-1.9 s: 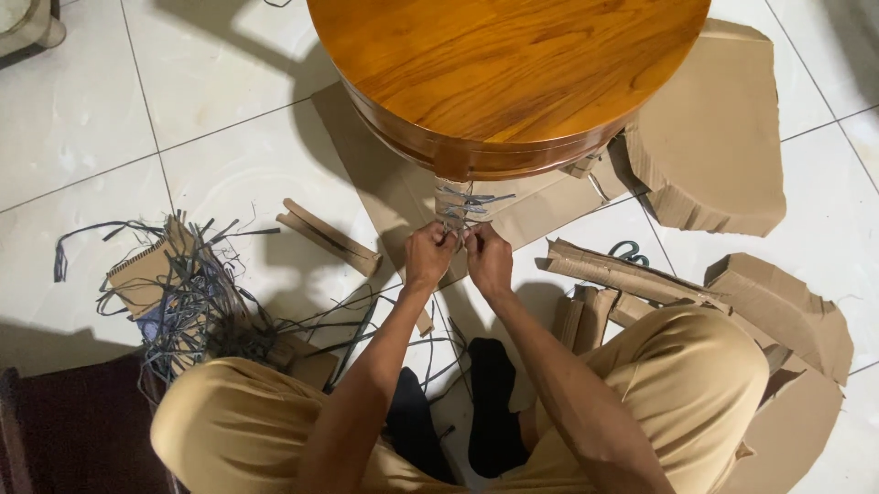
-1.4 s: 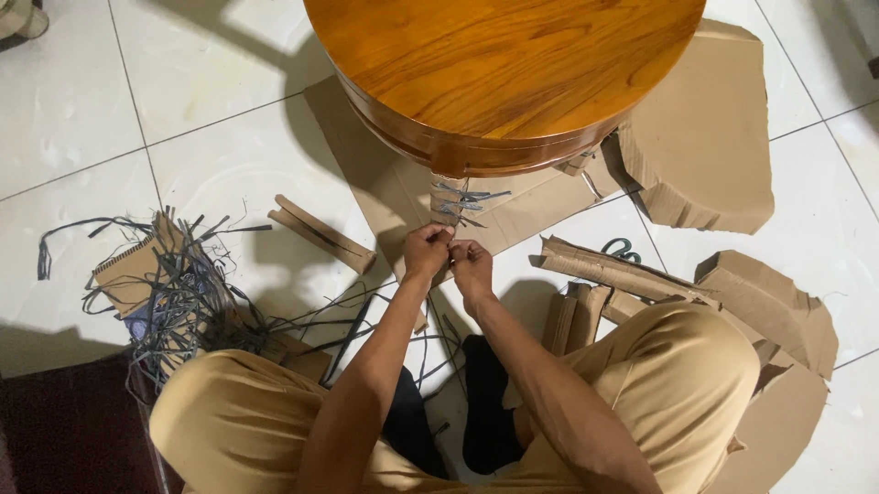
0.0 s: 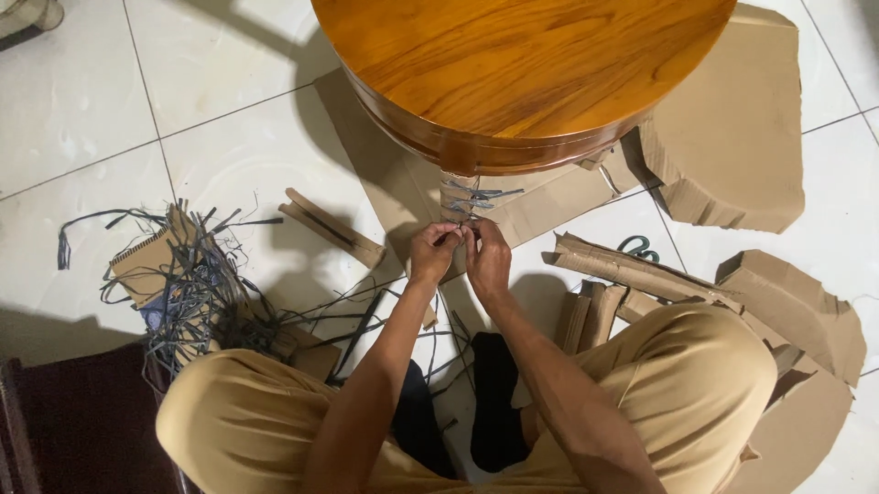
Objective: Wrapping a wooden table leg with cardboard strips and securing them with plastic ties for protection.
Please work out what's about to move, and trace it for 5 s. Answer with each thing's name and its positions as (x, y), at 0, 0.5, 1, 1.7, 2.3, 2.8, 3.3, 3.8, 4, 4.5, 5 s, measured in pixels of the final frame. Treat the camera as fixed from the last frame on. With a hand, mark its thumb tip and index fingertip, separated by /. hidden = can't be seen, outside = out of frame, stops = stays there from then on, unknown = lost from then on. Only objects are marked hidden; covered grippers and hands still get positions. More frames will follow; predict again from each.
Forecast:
dark plastic tie: hidden hidden hidden hidden hidden (280, 323) (414, 285) (504, 266) (520, 251) (501, 246) (467, 252)
left hand: (460, 234)/(457, 228) (453, 231)/(457, 232) (456, 233)/(456, 227) (428, 281)/(426, 281) (346, 334)/(332, 328) (313, 329)/(296, 320) (414, 284)/(412, 269) (386, 255)/(384, 245) (421, 236)/(423, 222) (449, 216)/(453, 215) (437, 252)/(443, 253)
right hand: (465, 228)/(467, 230) (460, 239)/(458, 228) (466, 228)/(462, 237) (498, 271)/(499, 272) (440, 295)/(439, 293) (446, 292)/(447, 291) (423, 275)/(411, 274) (527, 248)/(514, 245) (525, 225)/(518, 224) (499, 222)/(496, 218) (485, 259)/(473, 247)

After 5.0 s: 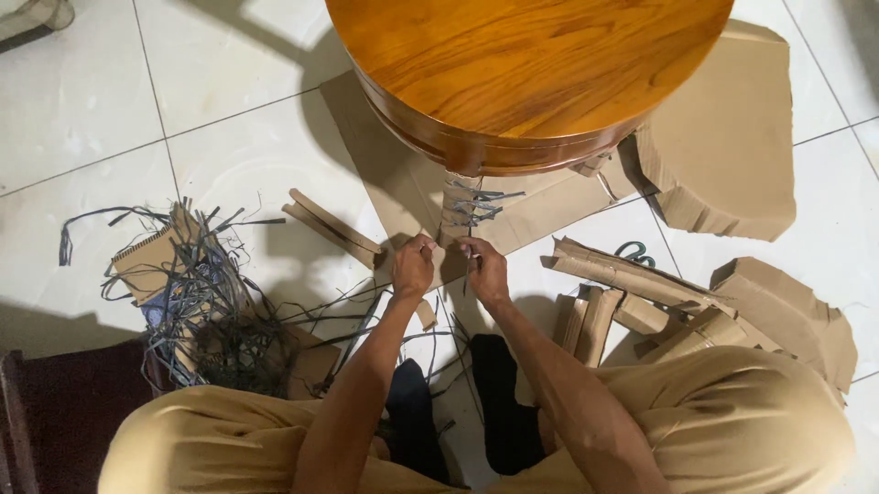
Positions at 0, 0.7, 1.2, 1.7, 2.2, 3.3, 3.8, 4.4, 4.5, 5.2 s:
dark plastic tie: (455, 247) (455, 249) (459, 247) (463, 241) (466, 226) (468, 225) (462, 236) (466, 229) stops
left hand: (426, 246)/(432, 248) (452, 262)/(455, 263) (449, 239)/(452, 237) (455, 234)/(458, 250) (430, 231)/(429, 235) (456, 234)/(456, 234) (461, 227)/(458, 227) (462, 225)/(458, 228) (460, 225)/(457, 226) (456, 232)/(455, 228)
right hand: (472, 254)/(461, 242) (458, 254)/(448, 247) (462, 251)/(457, 252) (473, 249)/(463, 242) (496, 222)/(488, 224) (471, 232)/(476, 226) (468, 237)/(463, 242) (471, 232)/(468, 238) (470, 230)/(465, 235) (463, 225)/(461, 231)

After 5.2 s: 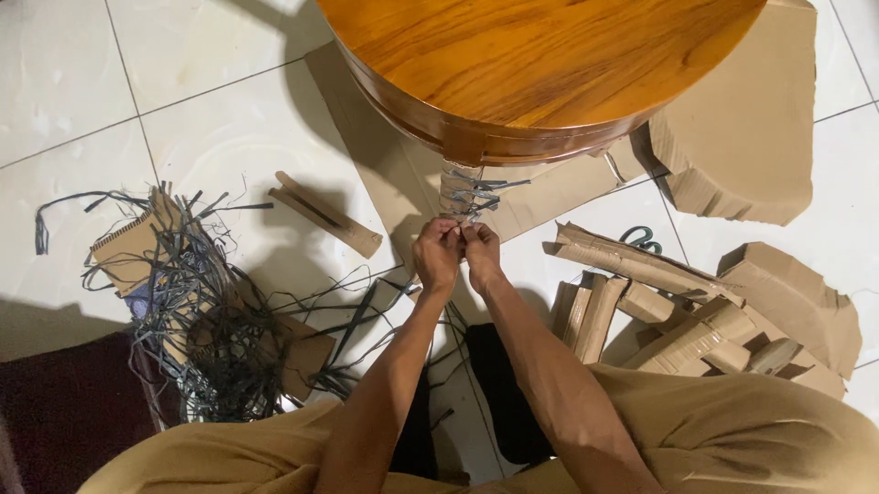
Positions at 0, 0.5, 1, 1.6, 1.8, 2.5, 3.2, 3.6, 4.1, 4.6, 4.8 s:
dark plastic tie: hidden hidden hidden hidden hidden (302, 315) (434, 285) (509, 221) (480, 236) (444, 243) (444, 250)
left hand: (456, 231)/(455, 228) (455, 232)/(454, 228) (451, 230)/(449, 228) (405, 267)/(403, 262) (384, 297)/(385, 289) (325, 307)/(302, 299) (428, 322)/(436, 308) (407, 263)/(412, 243) (431, 219)/(431, 225) (431, 250)/(433, 248) (438, 248)/(439, 246)
right hand: (464, 223)/(461, 230) (466, 225)/(474, 231) (473, 226)/(475, 232) (479, 266)/(476, 270) (445, 266)/(443, 270) (436, 276)/(436, 278) (443, 255)/(436, 257) (524, 217)/(513, 204) (496, 221)/(496, 218) (468, 254)/(467, 256) (456, 256)/(451, 260)

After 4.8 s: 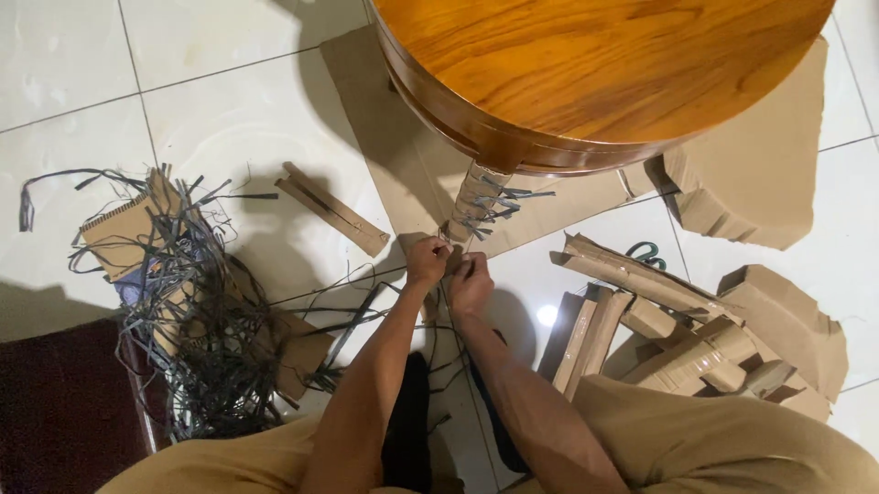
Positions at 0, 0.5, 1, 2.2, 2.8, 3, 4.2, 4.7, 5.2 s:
dark plastic tie: (455, 248) (448, 258) (454, 249) (462, 240) (457, 243) (463, 246) (474, 237) (487, 233) (469, 234)
right hand: (469, 256)/(463, 259) (440, 273)/(435, 270) (460, 246)/(457, 245) (475, 231)/(472, 241) (459, 237)/(456, 239) (474, 239)/(469, 244) (503, 219)/(497, 218) (513, 228)/(519, 225) (476, 238)/(479, 236)

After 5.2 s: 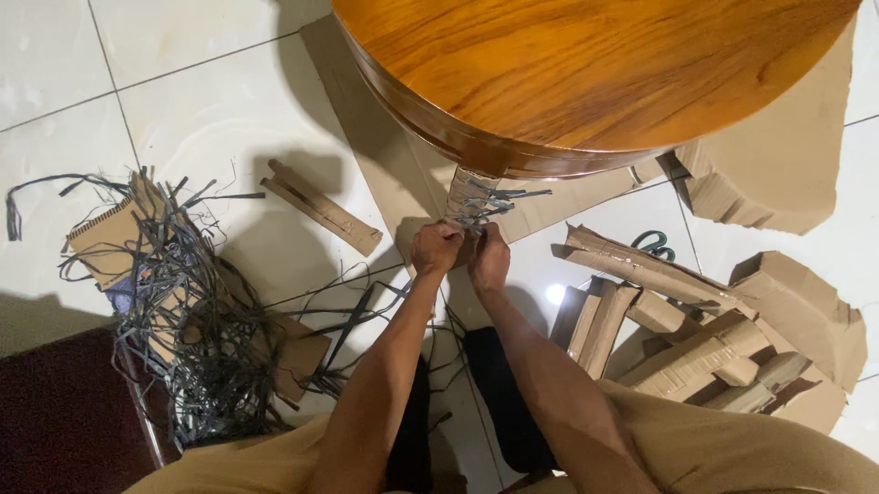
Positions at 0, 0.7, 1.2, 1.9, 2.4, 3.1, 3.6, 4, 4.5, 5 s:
right hand: (475, 236)/(479, 234) (463, 242)/(461, 249) (467, 233)/(465, 236) (464, 235)/(466, 237) (459, 240)/(460, 233) (464, 233)/(459, 237) (460, 237)/(461, 237) (461, 244)/(458, 236) (459, 245)/(453, 235) (468, 240)/(462, 242)

